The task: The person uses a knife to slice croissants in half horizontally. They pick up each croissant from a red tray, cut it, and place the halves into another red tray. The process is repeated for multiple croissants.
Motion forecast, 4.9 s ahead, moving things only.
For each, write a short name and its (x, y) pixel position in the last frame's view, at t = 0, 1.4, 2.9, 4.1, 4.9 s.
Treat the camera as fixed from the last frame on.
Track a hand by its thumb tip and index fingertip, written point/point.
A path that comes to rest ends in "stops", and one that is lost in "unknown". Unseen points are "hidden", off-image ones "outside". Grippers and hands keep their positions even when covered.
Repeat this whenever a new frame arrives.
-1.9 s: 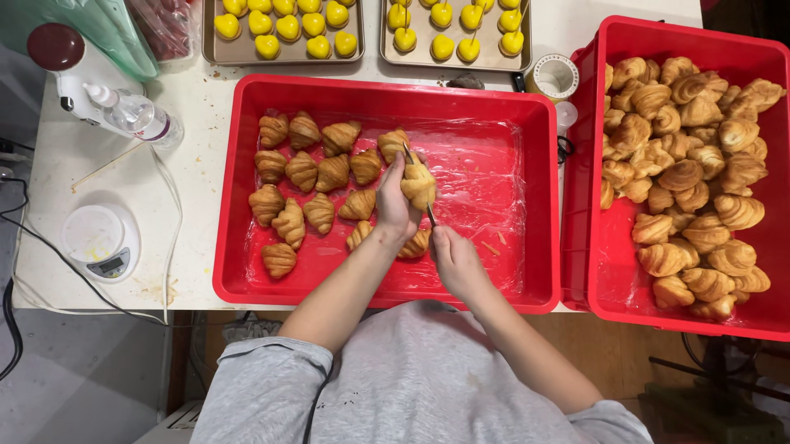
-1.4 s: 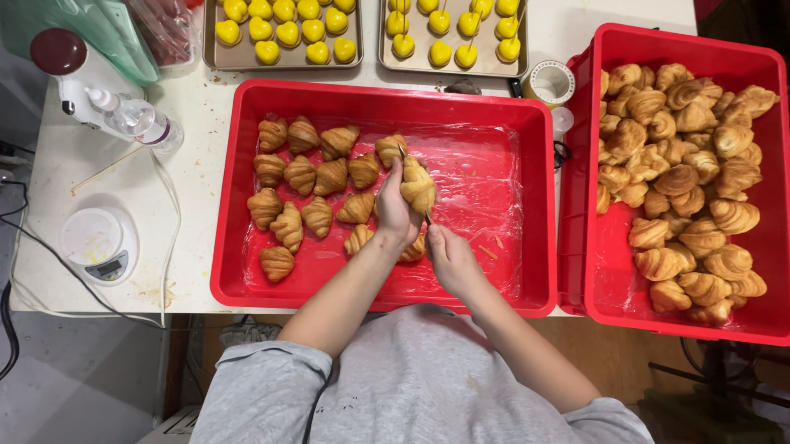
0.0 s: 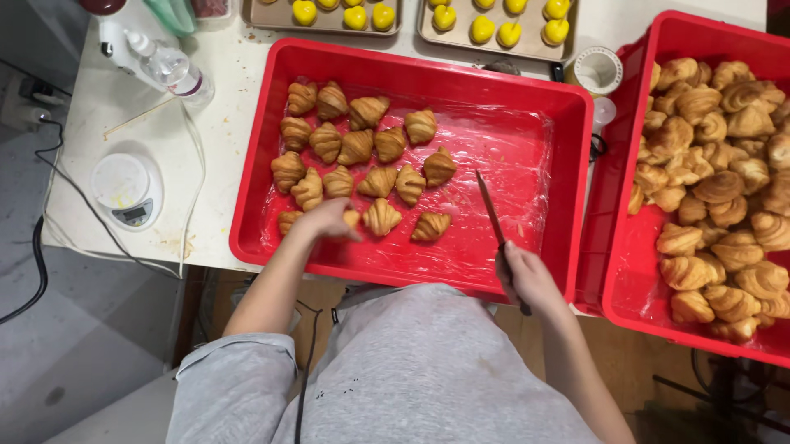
black-handled knife: (499, 237) (662, 199) (552, 194) (496, 203) (483, 197)
plump golden-brown croissant: (634, 197) (610, 200) (499, 172) (483, 171) (474, 166)
left hand: (358, 242)/(351, 209) (563, 223)/(566, 195) (475, 147)/(493, 153) (467, 140)/(485, 154) (459, 133)/(470, 142)
right hand: (511, 241)/(506, 273) (576, 218)/(625, 208) (558, 207)/(526, 211) (501, 237)/(482, 238) (488, 227)/(473, 233)

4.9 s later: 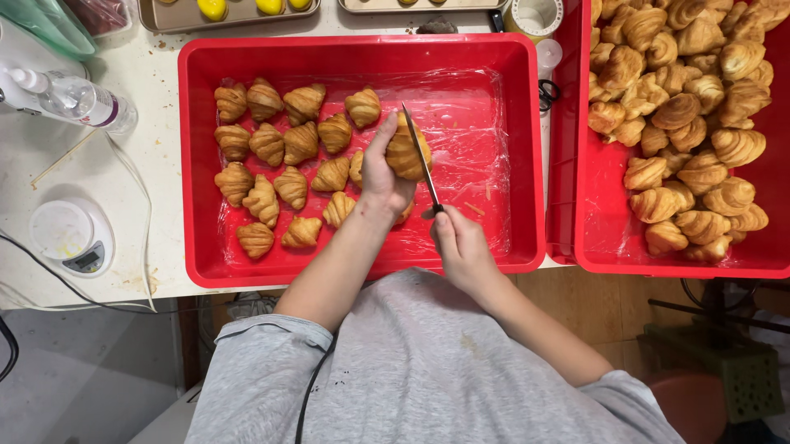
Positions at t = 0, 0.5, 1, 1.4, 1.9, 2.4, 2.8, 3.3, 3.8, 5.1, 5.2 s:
black-handled knife: (428, 180) (416, 177) (413, 187) (414, 185) (420, 193) (491, 228) (655, 170) (628, 106) (579, 191) (526, 109) (549, 110)
plump golden-brown croissant: (409, 152) (403, 149) (397, 144) (403, 143) (415, 154) (408, 107) (396, 122) (394, 113) stops
golden croissant: (606, 117) (606, 117) (606, 117) (606, 117) (606, 117) (606, 117) (606, 117) (594, 122) (533, 178) (476, 173) (462, 159)
left hand: (390, 116)/(406, 122) (378, 109)/(398, 118) (369, 115)/(398, 110) (368, 111)/(404, 105) (386, 125)/(414, 125) (420, 98)/(401, 89) (408, 127)/(391, 100) (462, 138)/(456, 111) (532, 149)/(546, 161) (466, 166)/(476, 145) (450, 151)/(464, 135)
right hand: (438, 211)/(426, 218) (423, 203)/(416, 215) (419, 202)/(415, 214) (419, 200)/(420, 215) (424, 203)/(422, 216) (500, 240)/(488, 255) (627, 174)/(625, 194) (594, 127)/(618, 117) (540, 199)/(566, 177) (501, 134)/(501, 136) (526, 141)/(510, 150)

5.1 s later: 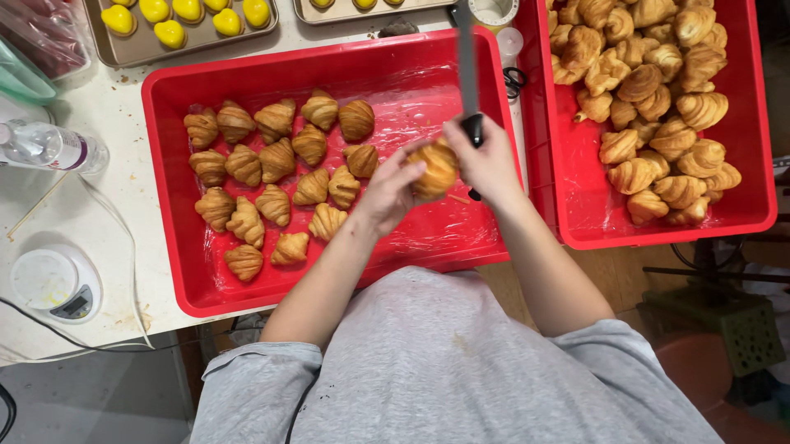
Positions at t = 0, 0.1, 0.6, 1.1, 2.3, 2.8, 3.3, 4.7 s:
black-handled knife: (470, 101) (492, 100) (436, 188) (413, 186) (385, 172) (390, 178) (396, 186) (394, 195)
golden croissant: (432, 169) (416, 157) (404, 150) (393, 156) (370, 155) (370, 154) (376, 154) (377, 160)
left hand: (420, 164)/(429, 141) (401, 151)/(416, 133) (394, 146)/(405, 125) (373, 130)/(396, 133) (342, 130)/(370, 128) (339, 125)/(365, 119) (347, 129)/(375, 125) (339, 139)/(378, 130)
right hand: (449, 128)/(451, 130) (474, 132)/(462, 142) (439, 208)/(425, 221) (420, 216)/(413, 225) (398, 203)/(401, 210) (397, 201)/(400, 207) (397, 201)/(401, 208) (393, 205)/(397, 213)

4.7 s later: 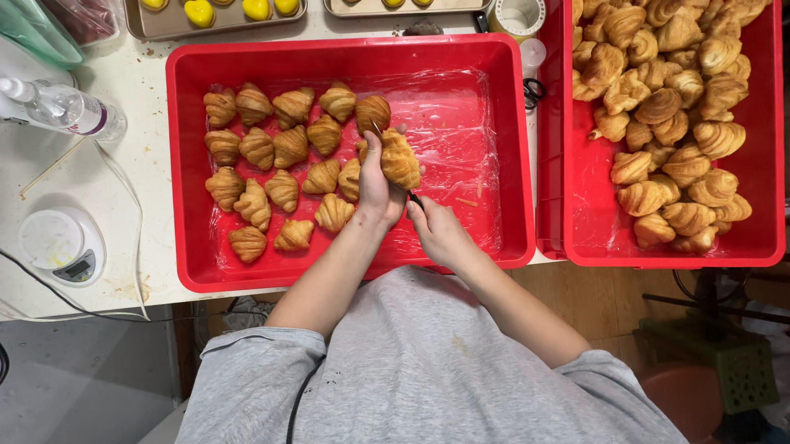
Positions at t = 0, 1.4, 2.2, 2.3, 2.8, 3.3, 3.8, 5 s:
black-handled knife: (411, 195) (639, 59) (514, 138) (526, 144) (515, 155) (446, 189) (425, 182) (397, 166)
golden croissant: (399, 158) (437, 116) (413, 135) stops
light golden croissant: (602, 68) (606, 82) (488, 164) (479, 162) (453, 181) (417, 157) (400, 153) (383, 145)
left hand: (364, 135)/(402, 129) (470, 153)/(467, 120) (481, 168)/(468, 124) (466, 165)/(452, 127) (436, 170)/(452, 165) (404, 135)/(422, 129) (387, 123)/(402, 126) (363, 115)/(386, 115)
right hand: (410, 204)/(413, 213) (597, 81)/(645, 61) (514, 144)/(492, 169) (503, 159)/(496, 170) (497, 173)/(487, 185) (446, 216)/(434, 228) (425, 208)/(421, 223) (401, 202)/(402, 217)

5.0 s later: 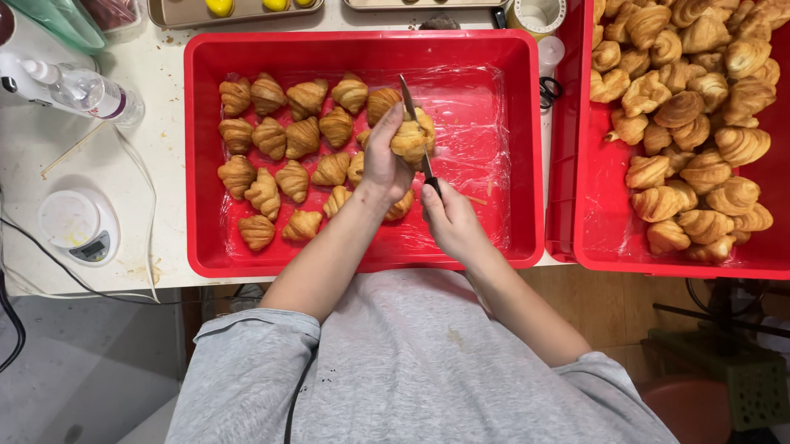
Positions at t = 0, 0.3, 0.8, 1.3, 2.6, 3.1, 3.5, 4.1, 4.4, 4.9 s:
black-handled knife: (423, 158) (419, 161) (415, 169) (416, 170) (428, 183) (425, 191) (489, 210) (623, 175) (637, 102) (648, 98)
light golden croissant: (412, 136) (410, 136) (405, 128) (410, 130) (428, 143) (416, 141) (382, 154) (421, 166) stops
left hand: (394, 106)/(415, 106) (388, 103)/(415, 105) (379, 95)/(407, 101) (380, 98)/(414, 102) (400, 109)/(433, 114) (386, 106)/(421, 115) (400, 165)/(379, 134) (439, 167)/(436, 141) (459, 156)/(457, 133) (462, 160)/(459, 140)
right hand: (425, 194)/(425, 209) (422, 197)/(422, 211) (415, 194)/(419, 205) (415, 192)/(417, 201) (424, 196)/(428, 208) (422, 210)/(427, 226) (485, 222)/(491, 238) (600, 189)/(594, 198) (609, 111)/(619, 110) (618, 101)/(630, 103)

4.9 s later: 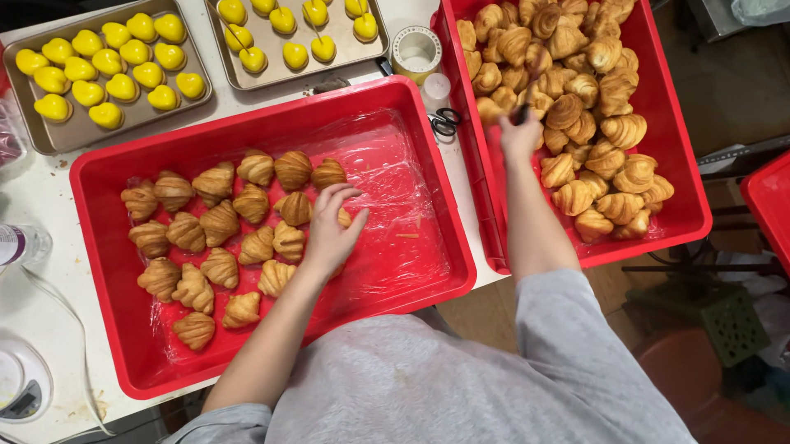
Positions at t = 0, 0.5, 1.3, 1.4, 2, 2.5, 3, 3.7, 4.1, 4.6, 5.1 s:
black-handled knife: (526, 99) (491, 197) (334, 237) (333, 236) (322, 224) (312, 225) (311, 231) (312, 239) (314, 242) (313, 241) (320, 247)
long pale croissant: (491, 112) (416, 215) (307, 201) (308, 203) (303, 207) (290, 208) (284, 209) (285, 208) (282, 205) (282, 205) (290, 209)
left hand: (365, 211)/(356, 193) (389, 203)/(392, 179) (277, 189)/(307, 182) (278, 192)/(306, 181) (270, 193)/(301, 182) (256, 191)/(282, 184) (251, 192)/(272, 185) (252, 193)/(273, 187) (249, 192)/(275, 185) (245, 193)/(277, 182) (256, 197)/(282, 188)
right hand: (502, 107)/(512, 107) (448, 217)/(448, 210) (347, 267)/(335, 275) (345, 267)/(336, 273) (333, 255)/(333, 264) (325, 255)/(327, 264) (323, 257)/(325, 268) (317, 255)/(322, 264) (317, 256)/(324, 264) (314, 255)/(323, 264) (324, 263)/(332, 274)

